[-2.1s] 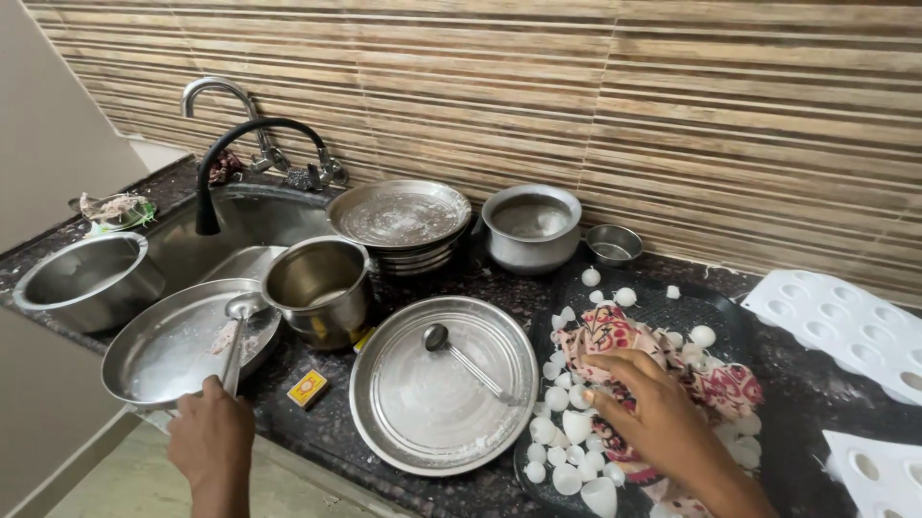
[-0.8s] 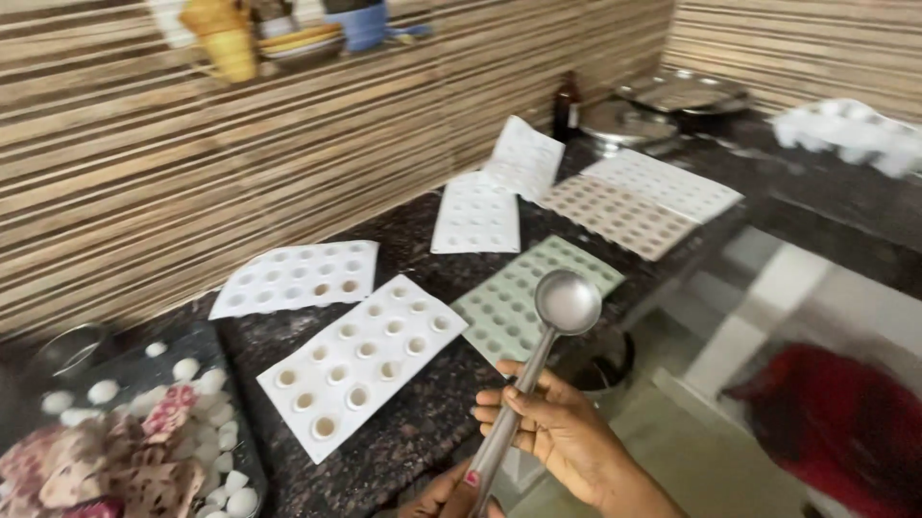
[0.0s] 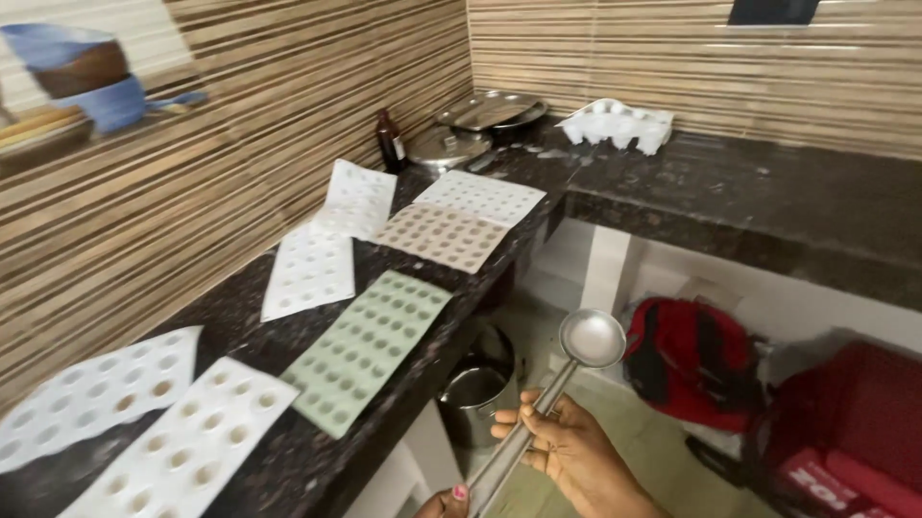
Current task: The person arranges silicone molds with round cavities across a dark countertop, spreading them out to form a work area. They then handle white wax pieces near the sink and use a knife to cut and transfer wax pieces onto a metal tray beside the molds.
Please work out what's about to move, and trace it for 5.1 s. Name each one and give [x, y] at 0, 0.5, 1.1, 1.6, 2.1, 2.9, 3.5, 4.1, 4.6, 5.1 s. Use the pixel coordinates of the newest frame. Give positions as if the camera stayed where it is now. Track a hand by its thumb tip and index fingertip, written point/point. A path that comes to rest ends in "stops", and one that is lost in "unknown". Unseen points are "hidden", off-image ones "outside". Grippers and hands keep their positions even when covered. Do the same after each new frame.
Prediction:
steel ladle: [539, 411] [623, 297] [645, 180] [647, 164] [652, 167] [643, 165] [639, 171] [636, 164] [639, 169] [619, 176]
small round wax flake: hidden hidden [572, 177] [572, 177] [572, 177] [569, 174] [567, 176] [559, 170] [535, 199] hidden
right hand: [531, 405]/[522, 400] [660, 283]/[645, 258] [629, 183]/[623, 179] [640, 169]/[615, 161] [647, 175]/[620, 168] [636, 170]/[608, 164] [634, 176]/[612, 167] [632, 168]/[605, 159] [633, 171]/[610, 165] [618, 177]/[595, 171]

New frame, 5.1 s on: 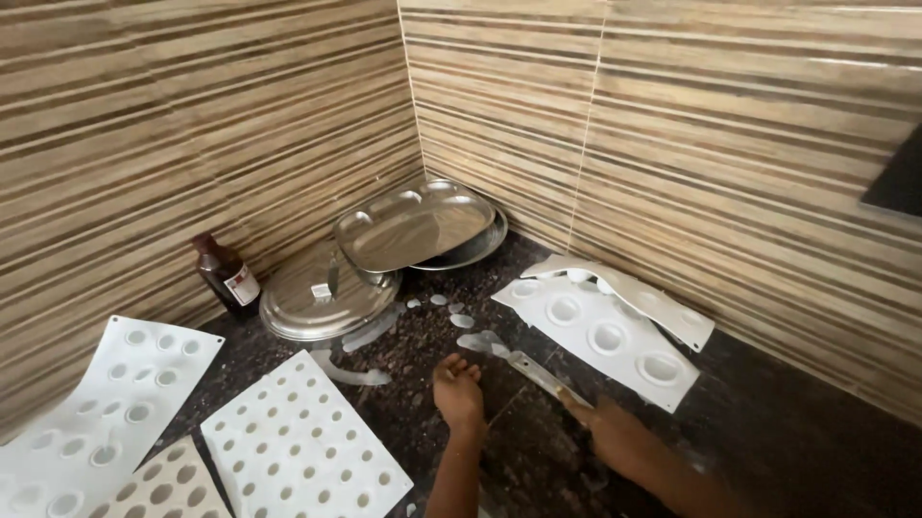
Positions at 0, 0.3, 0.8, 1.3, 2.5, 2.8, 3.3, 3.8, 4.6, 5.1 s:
steel ladle: [605, 420] [610, 404] [612, 404] [611, 386] [583, 389] [594, 391] [577, 367] [578, 369] [558, 383] [569, 386]
large irregular wax flake: [481, 342] [481, 342] [481, 342] [479, 342] [477, 345] [461, 349] [462, 351] [455, 346] [444, 333] [395, 254]
left hand: [460, 368]/[459, 357] [457, 359]/[458, 352] [463, 352]/[464, 347] [468, 363]/[461, 346] [481, 365]/[455, 340] [463, 356]/[454, 348] [446, 351]/[442, 349] [443, 350]/[436, 343] [438, 339]/[437, 349] [386, 227]/[389, 234]
right hand: [601, 423]/[564, 393] [596, 409]/[567, 372] [581, 388]/[577, 384] [555, 374]/[544, 366] [546, 380]/[519, 347] [545, 377]/[533, 349] [514, 367]/[511, 361] [516, 364]/[515, 352] [513, 379]/[499, 346] [516, 378]/[512, 346]

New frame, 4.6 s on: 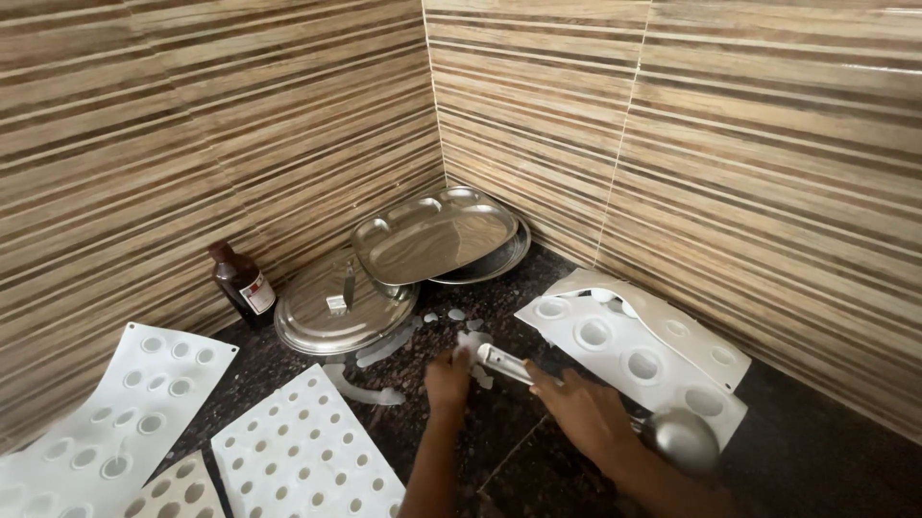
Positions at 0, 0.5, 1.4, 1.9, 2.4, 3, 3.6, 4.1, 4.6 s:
steel ladle: [591, 403] [602, 407] [630, 454] [620, 453] [568, 369] [577, 375] [572, 355] [542, 371] [546, 355]
large irregular wax flake: [468, 342] [420, 259] [407, 241] stops
oval wax flake: [475, 335] [475, 335] [475, 335] [475, 335] [475, 335] [475, 335] [459, 327] [470, 375] [483, 427]
left hand: [463, 349]/[461, 359] [413, 233]/[416, 239] [483, 387]/[476, 378] [476, 359]/[471, 360] [410, 222]/[396, 207] [463, 339]/[465, 327] [456, 337]/[463, 324] [456, 336]/[461, 330] [472, 377]/[460, 372]
right hand: [542, 396]/[528, 361] [546, 396]/[542, 361] [565, 433]/[562, 397] [553, 417]/[556, 387] [512, 347]/[513, 321] [526, 366]/[522, 356] [518, 348]/[518, 348] [498, 360]/[488, 354] [506, 347]/[496, 320]

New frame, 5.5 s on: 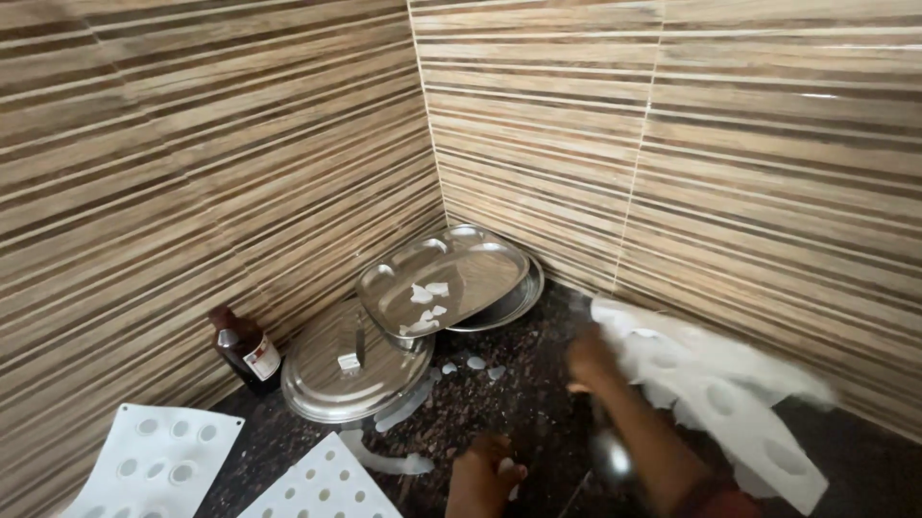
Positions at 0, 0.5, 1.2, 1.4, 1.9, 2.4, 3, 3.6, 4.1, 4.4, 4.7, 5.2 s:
steel ladle: [596, 396] [754, 465] [513, 328] [530, 319] [591, 338] [598, 344] [599, 358] [590, 374] [596, 389] [575, 366] [578, 359] [575, 371]
white silicone mold with large round cavities: [720, 417] [723, 404] [726, 382] stops
white silicone mold with rounded cups: [713, 355] [688, 342] stops
oval wax flake: [509, 472] [478, 426] [408, 301] stops
small wax flake: [496, 373] [496, 373] [496, 373] [496, 373] [496, 373] [487, 368] [485, 369] [477, 368] hidden hidden hidden [443, 305]
left hand: [521, 475]/[504, 447] [489, 419]/[481, 417] [400, 318]/[396, 315] [412, 364]/[408, 360] [475, 376]/[474, 367] [480, 374]/[482, 363] [484, 373]/[482, 365] [477, 374]/[477, 367] [472, 378]/[469, 366] [474, 385]/[463, 375] [449, 346]/[446, 352] [465, 382]/[458, 351]
right hand: [565, 367]/[573, 345] [734, 460]/[740, 448] [476, 323]/[471, 316] [488, 342]/[471, 323] [543, 359]/[534, 352] [544, 362]/[535, 356] [543, 367]/[528, 356] [531, 373]/[525, 363] [528, 379]/[524, 364] [507, 349]/[505, 334] [508, 338]/[509, 323] [511, 369]/[509, 364]

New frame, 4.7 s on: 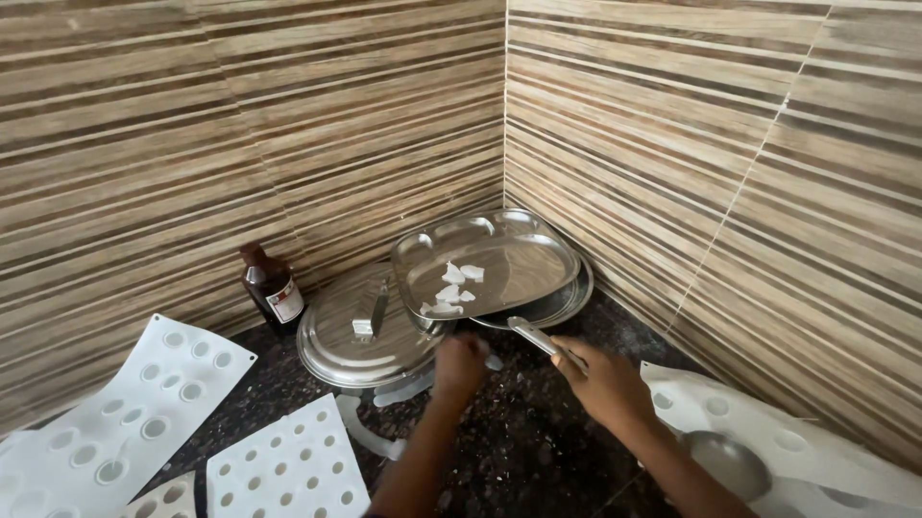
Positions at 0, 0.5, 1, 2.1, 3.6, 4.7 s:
steel ladle: [627, 403] [620, 414] [598, 414] [597, 408] [634, 446] [576, 456]
small round wax flake: [493, 361] [495, 359] hidden [490, 286] stops
tiny wax flake: [466, 355] [466, 355] [466, 355] [466, 355] [477, 374] [501, 288]
left hand: [485, 344]/[480, 349] [493, 385]/[493, 350] [489, 362]/[491, 355] [458, 329]/[457, 335] [484, 390]/[482, 387] [416, 381]/[424, 386]
right hand: [550, 357]/[554, 339] [545, 390]/[544, 383] [534, 379]/[538, 383] [523, 378]/[524, 371] [550, 408]/[554, 398] [499, 426]/[502, 419]

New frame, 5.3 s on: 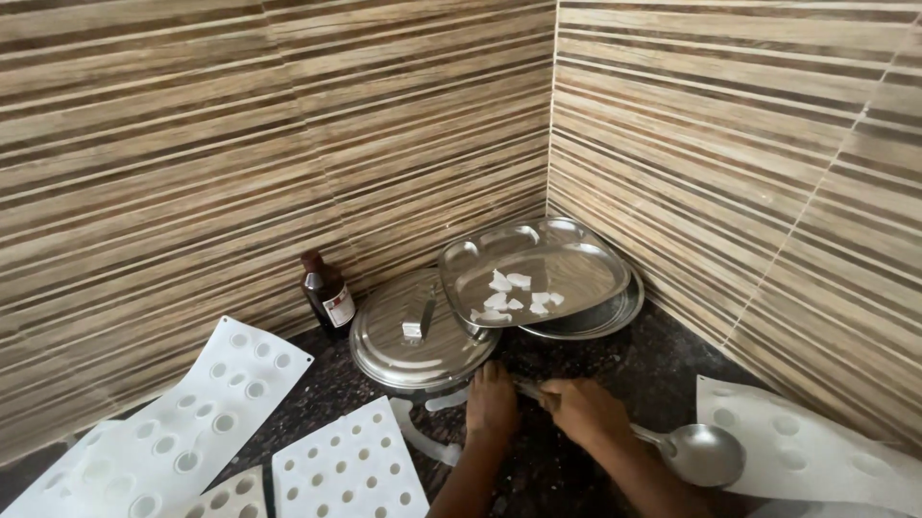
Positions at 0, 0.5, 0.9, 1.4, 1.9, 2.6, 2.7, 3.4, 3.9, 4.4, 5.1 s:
steel ladle: [617, 424] [608, 433] [596, 440] [608, 449] [580, 450] [578, 455] [581, 455] [602, 470] [593, 468] [579, 466] [552, 462]
long wax strip: [448, 400] [448, 400] [448, 400] [448, 400] [448, 400] [479, 370] [480, 372] [523, 282] hidden hidden hidden
left hand: [508, 396]/[504, 374] [508, 381]/[501, 370] [514, 385]/[502, 373] [494, 379]/[494, 380] [480, 384]/[478, 383] [476, 388]/[472, 369] [467, 381]/[465, 368] [503, 283]/[504, 275] [446, 408]/[448, 406] [443, 409]/[447, 392] [441, 405]/[441, 386]
right hand: [544, 399]/[542, 393] [544, 402]/[543, 392] [534, 399]/[536, 395] [533, 419]/[532, 407] [513, 414]/[513, 407] [514, 426]/[515, 406] [513, 427]/[512, 405] [533, 427]/[535, 404] [521, 438]/[522, 415] [505, 434]/[506, 420] [486, 435]/[488, 418]

